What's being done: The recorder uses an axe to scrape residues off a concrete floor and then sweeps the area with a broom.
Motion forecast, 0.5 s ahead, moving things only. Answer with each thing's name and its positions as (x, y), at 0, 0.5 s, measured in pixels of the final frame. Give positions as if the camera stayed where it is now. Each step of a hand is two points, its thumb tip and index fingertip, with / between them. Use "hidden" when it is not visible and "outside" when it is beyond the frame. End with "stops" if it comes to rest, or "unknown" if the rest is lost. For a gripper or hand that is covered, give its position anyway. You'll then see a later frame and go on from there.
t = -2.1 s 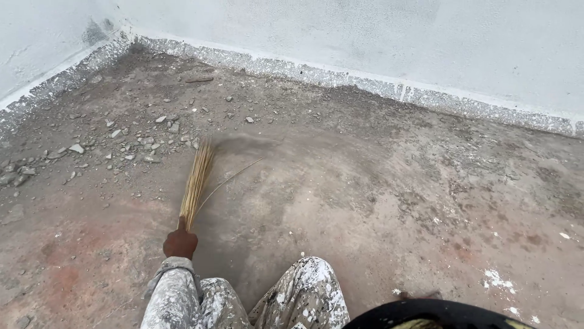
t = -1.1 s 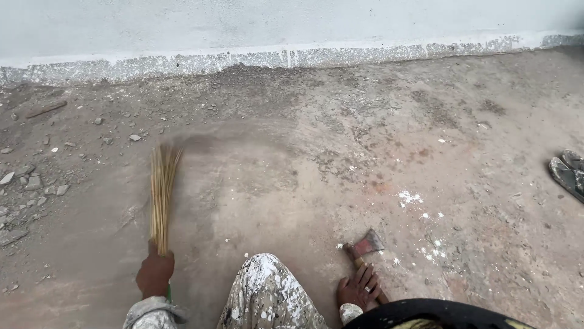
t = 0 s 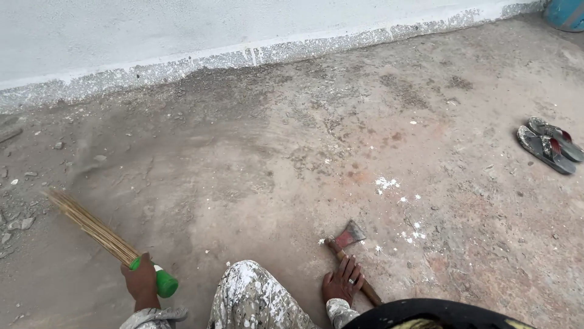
straw broom with green handle: (111, 243) (185, 201)
left hand: (151, 255)/(124, 262) (189, 263)/(156, 238)
right hand: (331, 274)/(349, 256) (345, 268)/(353, 258)

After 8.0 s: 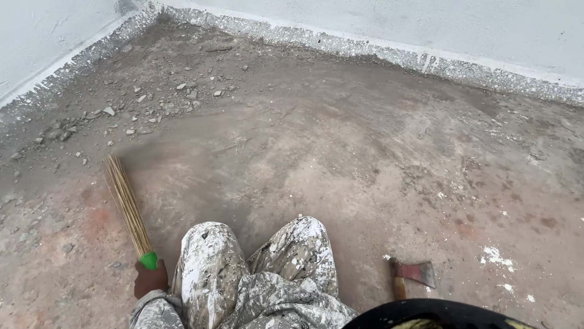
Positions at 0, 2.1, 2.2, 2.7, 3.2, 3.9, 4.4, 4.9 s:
straw broom with green handle: (132, 219) (84, 239) stops
axe with wooden handle and red head: (400, 291) (444, 307) (434, 264) (306, 177) (308, 178) (322, 155) (328, 157) (328, 156)
left hand: (164, 262)/(140, 262) (210, 215)/(192, 221) (211, 214)/(193, 220) (213, 215)/(196, 223) (211, 214)/(193, 225) (207, 215)/(188, 224) stops

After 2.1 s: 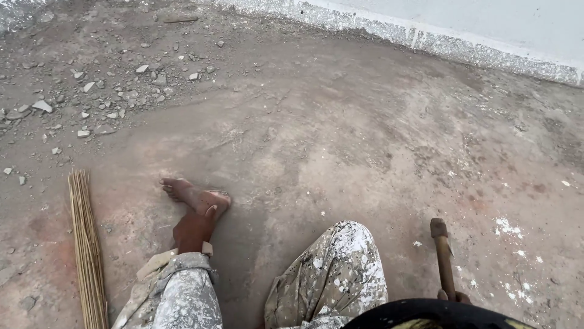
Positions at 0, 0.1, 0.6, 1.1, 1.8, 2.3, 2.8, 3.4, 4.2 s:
axe with wooden handle and red head: (444, 265) (438, 230) (310, 157) (311, 158) (329, 134) (334, 135) (334, 134) (342, 141) (322, 144)
right hand: (438, 282)/(448, 288) (427, 255)/(435, 261) (309, 166)/(315, 174) (307, 167)/(310, 178) (314, 157)/(313, 168) (317, 156)/(314, 167) (316, 156)/(313, 166) (317, 159)/(315, 170) (312, 161)/(309, 175)

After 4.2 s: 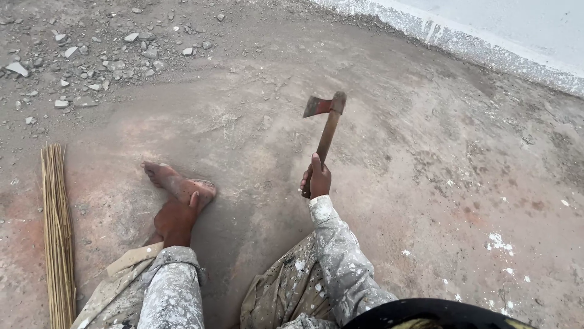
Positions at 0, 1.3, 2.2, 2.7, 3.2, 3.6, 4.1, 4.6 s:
axe with wooden handle and red head: (326, 138) (314, 158) (320, 160) (311, 163) (307, 170) stops
right hand: (315, 157)/(310, 171) (306, 169)/(306, 177) (311, 171)/(311, 177) (301, 179)/(302, 186) (297, 186)/(299, 193) (295, 191)/(295, 196) stops

